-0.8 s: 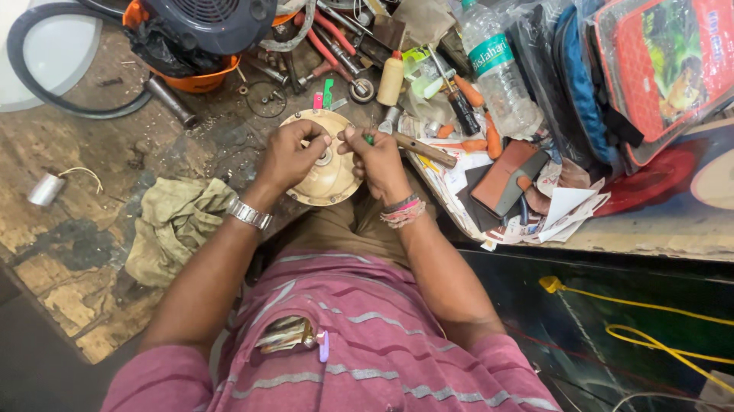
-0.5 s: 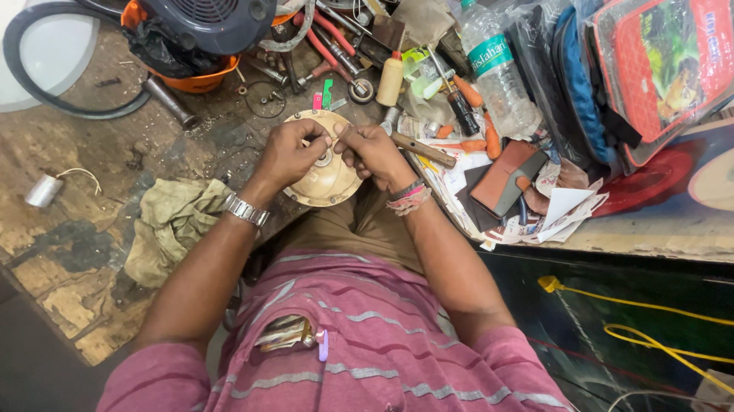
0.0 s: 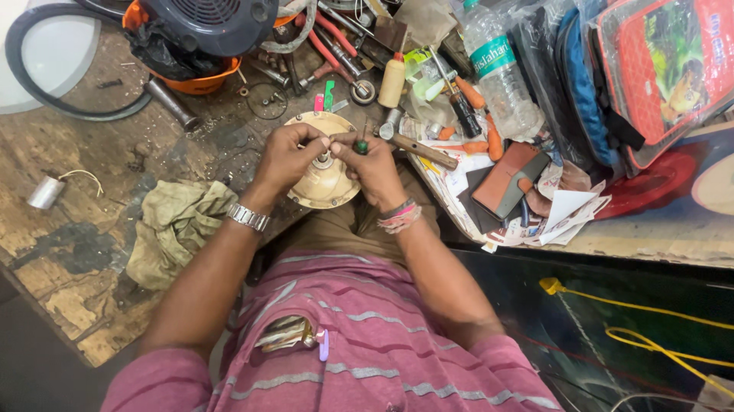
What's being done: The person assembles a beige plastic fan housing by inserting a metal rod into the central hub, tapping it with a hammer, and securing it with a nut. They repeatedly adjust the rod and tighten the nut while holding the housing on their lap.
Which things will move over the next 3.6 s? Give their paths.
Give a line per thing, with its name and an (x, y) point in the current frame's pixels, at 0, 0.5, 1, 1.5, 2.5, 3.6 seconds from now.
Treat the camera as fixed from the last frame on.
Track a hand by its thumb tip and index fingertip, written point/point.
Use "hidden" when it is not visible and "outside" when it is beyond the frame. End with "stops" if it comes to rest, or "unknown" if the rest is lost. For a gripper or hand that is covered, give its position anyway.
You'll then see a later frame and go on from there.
small green-handled screwdriver: (361, 145) (357, 154) (350, 145) (352, 145) (350, 150) (395, 201)
left hand: (326, 138)/(326, 140) (314, 134)/(318, 135) (319, 135)/(321, 133) (322, 139)/(320, 137) (314, 141)/(315, 139) (299, 212)/(288, 199)
right hand: (338, 142)/(335, 141) (335, 152)/(336, 150) (328, 141)/(328, 141) (329, 142)/(328, 136) (333, 146)/(336, 144) (387, 201)/(388, 195)

